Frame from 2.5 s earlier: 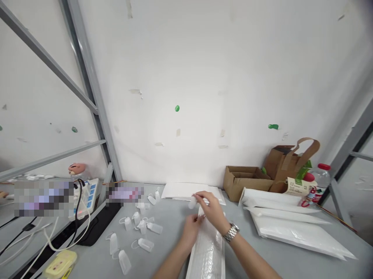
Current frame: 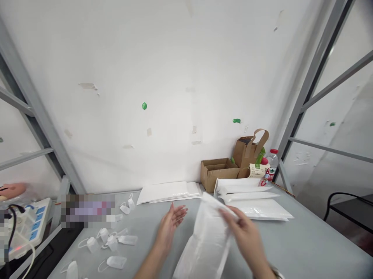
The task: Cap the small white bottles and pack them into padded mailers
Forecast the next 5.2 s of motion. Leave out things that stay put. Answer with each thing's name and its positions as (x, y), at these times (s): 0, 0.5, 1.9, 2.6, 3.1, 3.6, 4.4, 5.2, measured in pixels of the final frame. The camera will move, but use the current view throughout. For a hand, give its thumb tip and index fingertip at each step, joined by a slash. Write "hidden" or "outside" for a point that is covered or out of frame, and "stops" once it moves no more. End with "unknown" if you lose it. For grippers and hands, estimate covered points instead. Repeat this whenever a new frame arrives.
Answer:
white padded mailer: (205, 242) (283, 245) (265, 234) stops
white padded mailer: (164, 191) (164, 191) (170, 183) (194, 246) (192, 247) (191, 247) (186, 244) (183, 244)
small white bottle: (128, 240) (128, 240) (128, 240) (128, 240) (123, 240) (146, 213) (194, 208) hidden
left hand: (175, 203)/(184, 207) (176, 207)/(181, 206) (166, 204)/(167, 203) (183, 211)/(185, 210) unknown
right hand: (222, 213)/(220, 211) (270, 256)/(249, 245) (188, 184)/(189, 187) (168, 215)/(164, 216) (129, 240)/(128, 237) (150, 218)/(152, 214) (195, 203)/(197, 196) (188, 203)/(190, 210)

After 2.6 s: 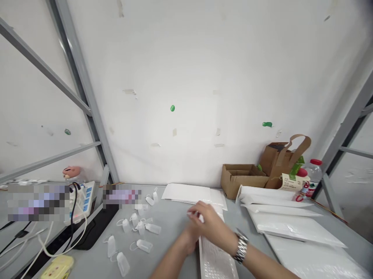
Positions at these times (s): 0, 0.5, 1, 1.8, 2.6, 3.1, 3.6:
white padded mailer: (216, 250) (214, 250) (212, 250) (209, 245) (206, 244) stops
small white bottle: (153, 229) (150, 227) (169, 207) (215, 211) hidden hidden hidden
small white bottle: (150, 201) (150, 201) (150, 201) (150, 201) (150, 201) (150, 201) (181, 191)
right hand: (191, 212)/(187, 213) (154, 229)/(153, 226) (173, 213)/(174, 209) (218, 206)/(219, 200) (210, 205)/(211, 212) (152, 194)/(154, 189) (184, 181)/(183, 185)

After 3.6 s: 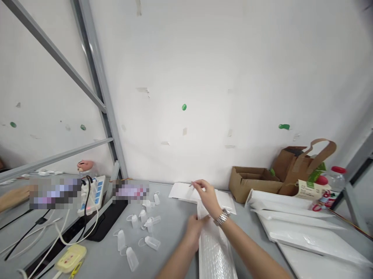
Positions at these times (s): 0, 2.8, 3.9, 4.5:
white padded mailer: (214, 248) (214, 251) (222, 254) (216, 254)
small white bottle: (190, 191) (210, 198) (224, 214) hidden
left hand: (213, 214)/(211, 216) (220, 223)/(216, 221) (222, 221)/(221, 228) (211, 213)/(214, 220)
right hand: (194, 182)/(192, 186) (215, 193)/(210, 192) (228, 205)/(228, 212) (211, 217)/(216, 234)

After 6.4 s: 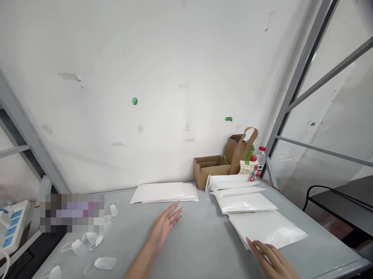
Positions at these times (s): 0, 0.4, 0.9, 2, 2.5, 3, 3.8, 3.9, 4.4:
white padded mailer: (269, 229) (268, 222) (260, 222) stops
white padded mailer: (159, 191) (159, 191) (159, 192) (174, 223) hidden hidden (167, 253) stops
small white bottle: outside outside outside outside outside (86, 274) (152, 211) (151, 212) (157, 220)
left hand: (172, 206)/(176, 206) (171, 206)/(175, 206) (162, 205)/(167, 202) (170, 207)/(168, 206) outside (93, 269)/(89, 269) (159, 213)/(151, 202) (159, 214)/(153, 203) (163, 221)/(163, 216)
right hand: (265, 257)/(249, 240) (250, 246)/(243, 231) (180, 199)/(178, 191) (186, 228)/(187, 244) unknown

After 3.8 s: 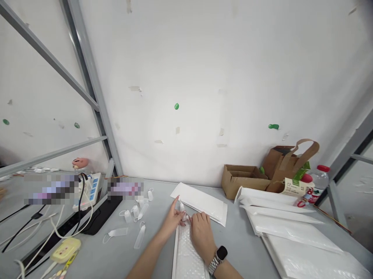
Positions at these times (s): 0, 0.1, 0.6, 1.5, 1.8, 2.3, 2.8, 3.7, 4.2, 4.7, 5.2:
white padded mailer: (189, 250) (189, 250) (191, 252) (195, 253) (195, 253) (196, 255) (196, 253) (201, 250) (205, 253) (202, 253) (202, 251)
small white bottle: (181, 206) (181, 207) (186, 216) hidden hidden hidden hidden hidden hidden hidden hidden
small white bottle: (139, 238) (139, 238) (139, 238) (139, 238) (139, 238) (145, 230) (191, 210) (196, 213) hidden hidden hidden
small white bottle: (119, 232) (119, 232) (119, 232) (119, 232) (119, 232) (119, 232) (119, 232) (119, 232) (119, 232) (116, 230) (129, 236)
left hand: (187, 209)/(179, 198) (187, 210)/(181, 199) (190, 218)/(190, 214) (195, 226)/(195, 221) (188, 223)/(187, 219) (142, 233)/(143, 230) (195, 205)/(195, 197) (197, 214)/(198, 212) (200, 218)/(200, 222) (125, 223)/(119, 221) (131, 228)/(128, 232)
right hand: (194, 218)/(190, 224) (193, 218)/(190, 224) (194, 218)/(190, 224) (201, 214)/(196, 220) (199, 214)/(195, 221) (199, 214)/(195, 221) (198, 216)/(190, 219) (204, 209)/(200, 215) (205, 210)/(201, 216) stops

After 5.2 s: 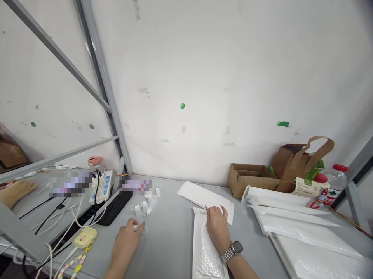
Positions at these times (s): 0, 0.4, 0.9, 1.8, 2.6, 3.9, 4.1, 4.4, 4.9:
white padded mailer: (208, 246) (207, 248) (205, 242) (210, 244) (209, 244) (210, 240) (209, 238) stops
small white bottle: (139, 228) (169, 205) (195, 208) hidden hidden hidden hidden hidden hidden
left hand: (141, 221)/(138, 225) (171, 206)/(167, 198) (198, 201)/(196, 195) (204, 211)/(206, 216) (202, 209)/(201, 200) (212, 219)/(210, 203) (211, 217)/(209, 201) (209, 213)/(207, 202) (212, 220)/(208, 205)
right hand: (209, 209)/(206, 215) (206, 209)/(203, 216) (206, 210)/(201, 215) (212, 207)/(208, 213) (213, 206)/(210, 212) (217, 203)/(215, 206) (218, 199)/(222, 195) (217, 200)/(215, 202) (212, 202)/(212, 208)

